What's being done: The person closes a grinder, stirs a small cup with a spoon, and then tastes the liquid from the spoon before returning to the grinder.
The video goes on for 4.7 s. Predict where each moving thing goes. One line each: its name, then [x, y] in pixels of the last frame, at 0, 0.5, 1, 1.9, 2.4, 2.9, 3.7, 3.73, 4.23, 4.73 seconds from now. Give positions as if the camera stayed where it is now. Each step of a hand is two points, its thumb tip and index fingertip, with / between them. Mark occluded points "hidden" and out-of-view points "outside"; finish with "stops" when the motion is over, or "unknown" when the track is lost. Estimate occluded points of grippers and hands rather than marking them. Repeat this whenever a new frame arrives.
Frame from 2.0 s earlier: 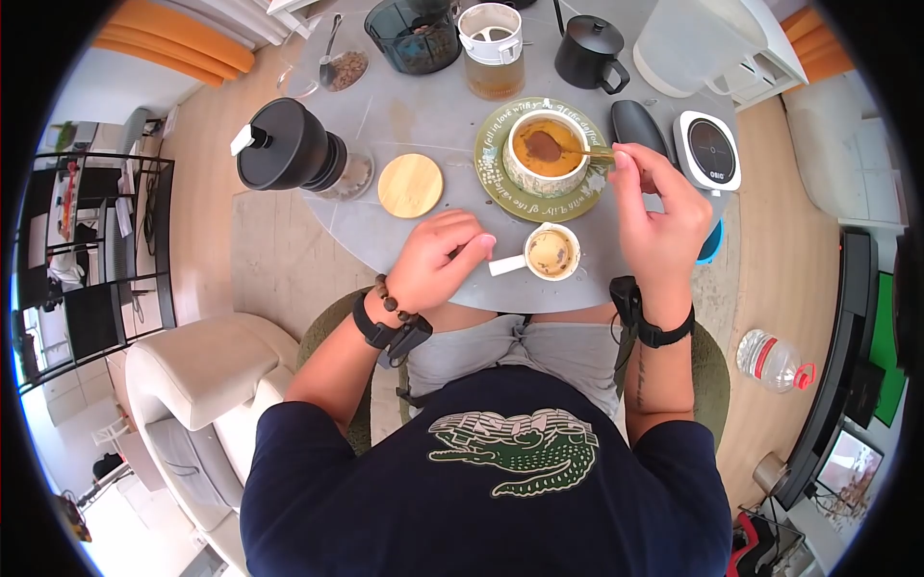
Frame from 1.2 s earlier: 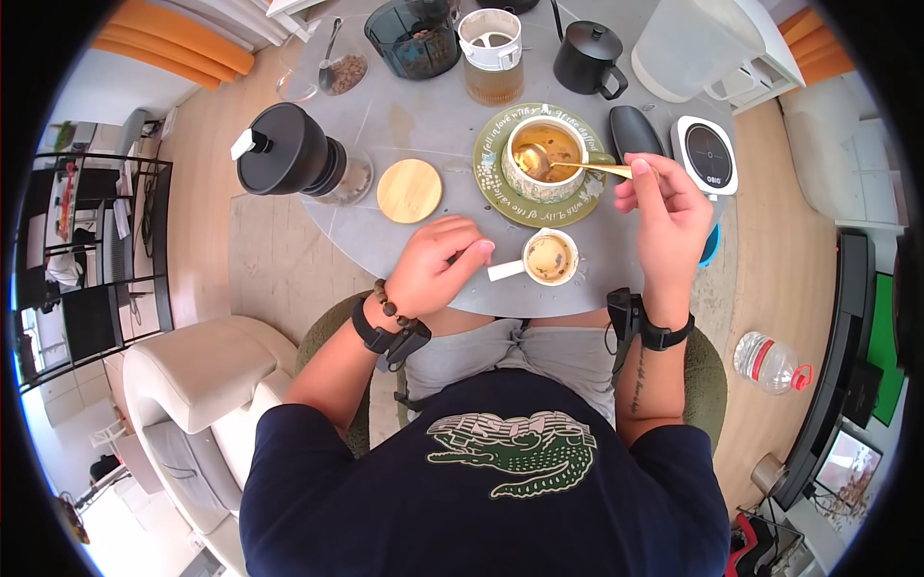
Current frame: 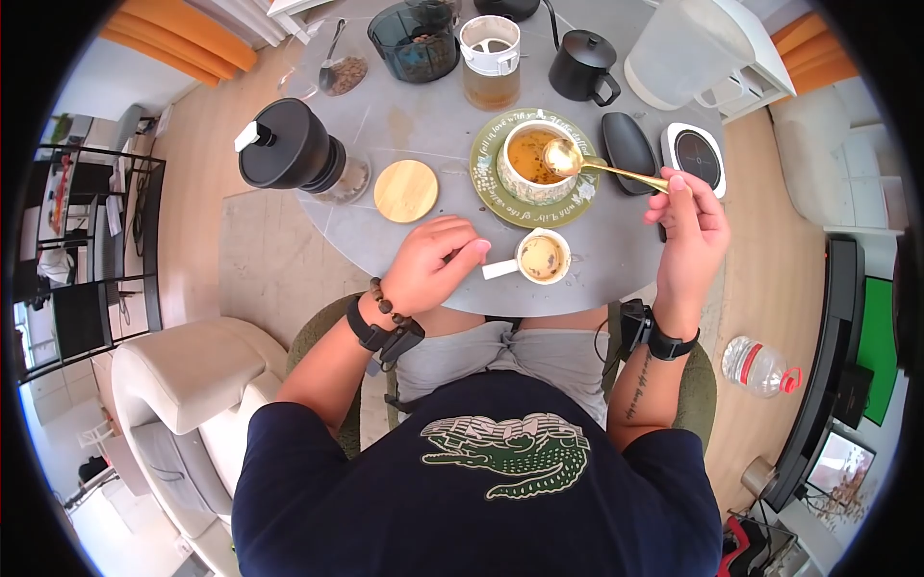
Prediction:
gold metal spoon: [609, 169] [593, 260] [600, 261] [575, 156] [566, 150] [564, 172] [574, 175] stops
right hand: [677, 178]/[665, 169] [651, 279]/[650, 265] [655, 282]/[653, 268] [624, 183]/[624, 165] [609, 170]/[610, 156] [608, 173]/[603, 165] [631, 185]/[624, 177] [631, 187]/[624, 178] [635, 193]/[627, 183] [639, 195]/[633, 181]

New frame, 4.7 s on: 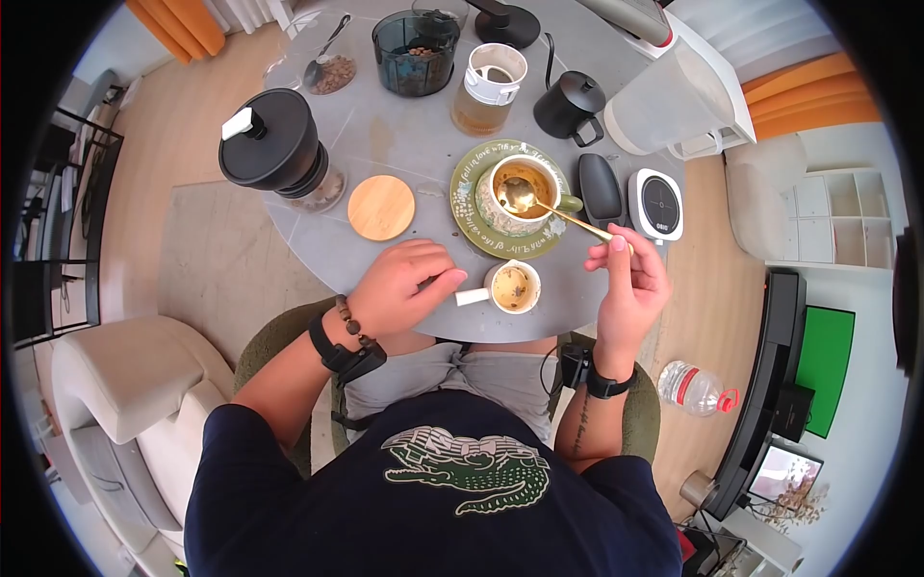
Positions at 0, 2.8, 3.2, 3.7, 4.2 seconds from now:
gold metal spoon: [562, 215] [565, 213] [576, 198] [568, 195] [556, 209]
right hand: [616, 238]/[610, 224] [619, 234]/[611, 223] [620, 231]/[623, 218] [606, 222]/[610, 208] [599, 214]/[598, 207]

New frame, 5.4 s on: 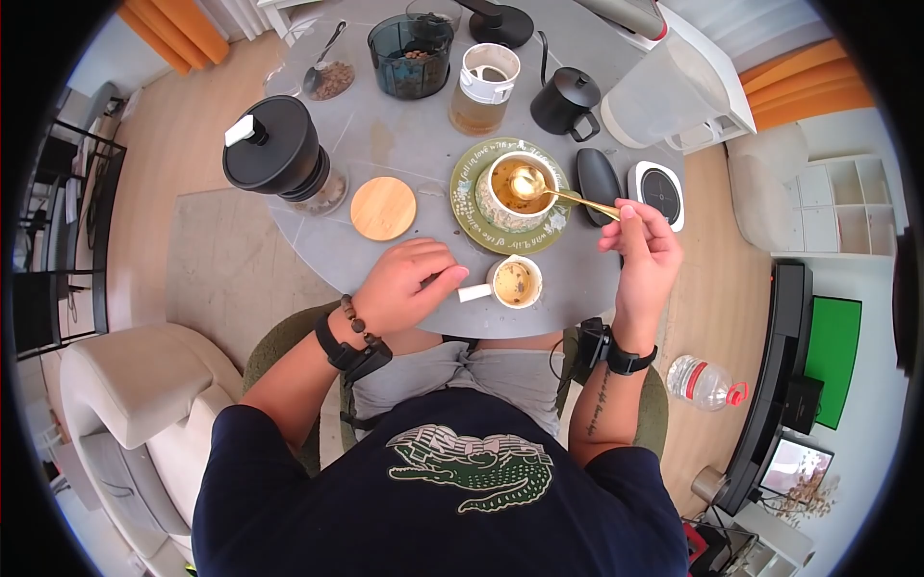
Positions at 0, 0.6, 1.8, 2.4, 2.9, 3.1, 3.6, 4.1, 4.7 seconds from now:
gold metal spoon: [570, 196] [589, 257] [590, 219] [554, 210] [556, 207] [556, 210] [554, 215] [557, 210] [573, 211]
right hand: [628, 207]/[618, 200] [651, 270]/[640, 261] [641, 251]/[640, 237] [606, 220]/[601, 209] [609, 222]/[603, 212] [604, 231]/[599, 221] [598, 241]/[595, 228] [613, 222]/[604, 213] [634, 228]/[622, 217]

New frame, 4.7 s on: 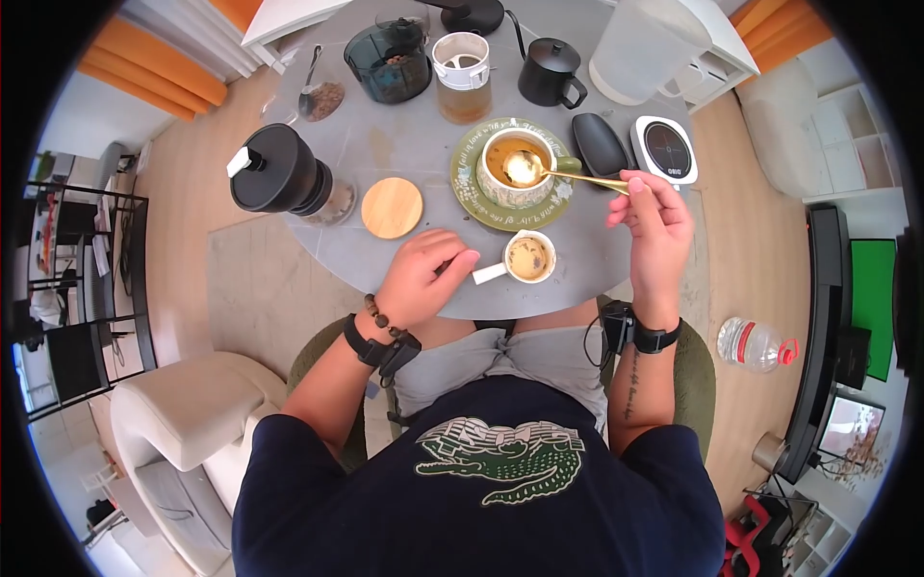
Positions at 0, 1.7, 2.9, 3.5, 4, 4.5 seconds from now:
gold metal spoon: [570, 176] [568, 254] [553, 158] [549, 171] [556, 173] [568, 170]
right hand: [635, 182]/[622, 173] [615, 274]/[615, 261] [595, 170]/[596, 156] [590, 176]/[589, 164] [610, 176]/[603, 166] [628, 174]/[621, 164]

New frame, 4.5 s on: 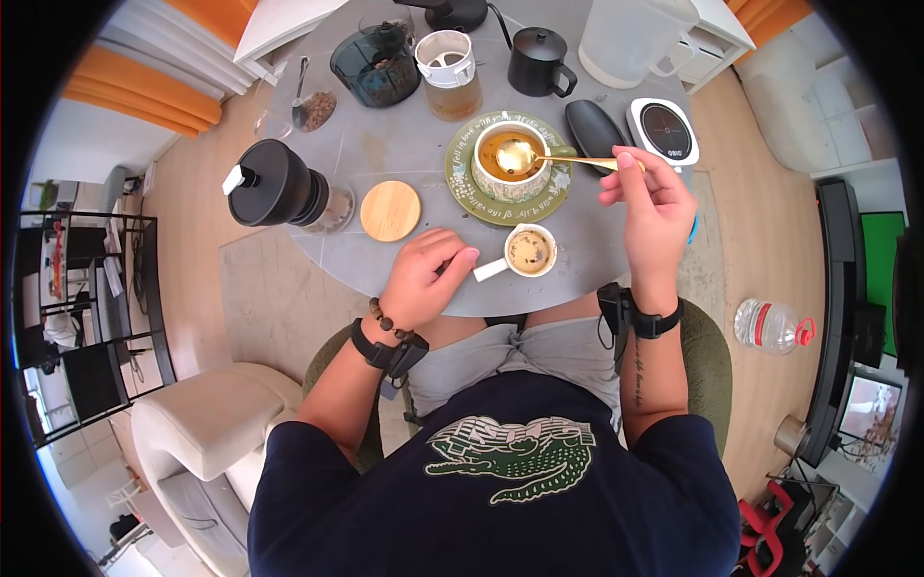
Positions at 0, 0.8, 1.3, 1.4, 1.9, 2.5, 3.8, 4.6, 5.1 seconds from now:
gold metal spoon: [560, 159] [567, 261] [546, 281] [543, 286] [549, 282] [554, 277] [569, 253] [537, 143] [534, 161]
right hand: [622, 157]/[614, 148] [623, 281]/[619, 267] [598, 299]/[596, 285] [595, 304]/[593, 288] [599, 296]/[598, 282] [601, 286]/[601, 272] [623, 268]/[621, 257] [583, 141]/[580, 128] [575, 134]/[572, 134]

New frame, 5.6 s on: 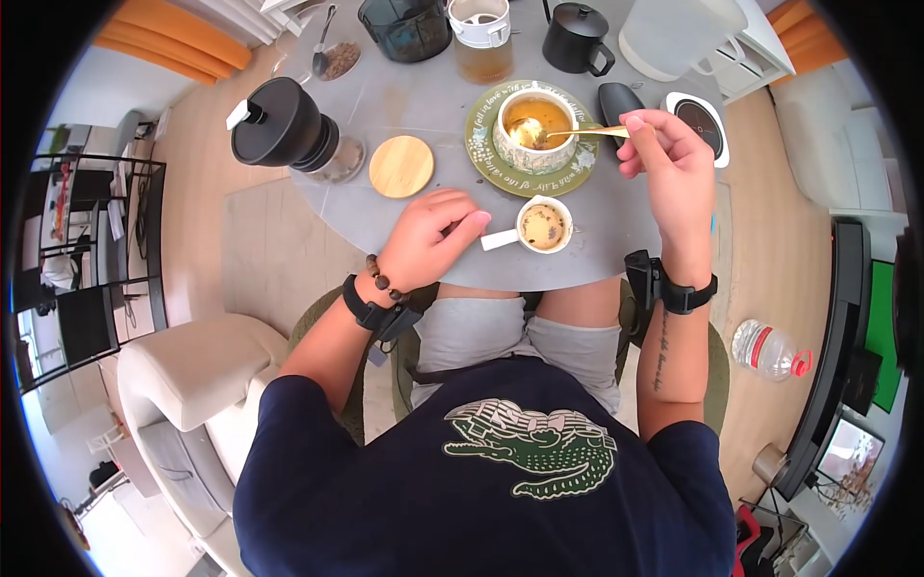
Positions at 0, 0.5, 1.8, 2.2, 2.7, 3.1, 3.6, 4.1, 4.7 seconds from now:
gold metal spoon: [573, 133] [578, 132] [596, 224] [596, 231] [623, 142] [589, 117] [564, 130] [565, 125] [574, 125]
right hand: [631, 118]/[621, 117] [637, 127]/[626, 123] [660, 245]/[657, 229] [652, 247]/[651, 230] [683, 165]/[681, 147] [632, 124]/[627, 111] [614, 119]/[605, 114] [627, 117]/[612, 112] [638, 116]/[625, 111]

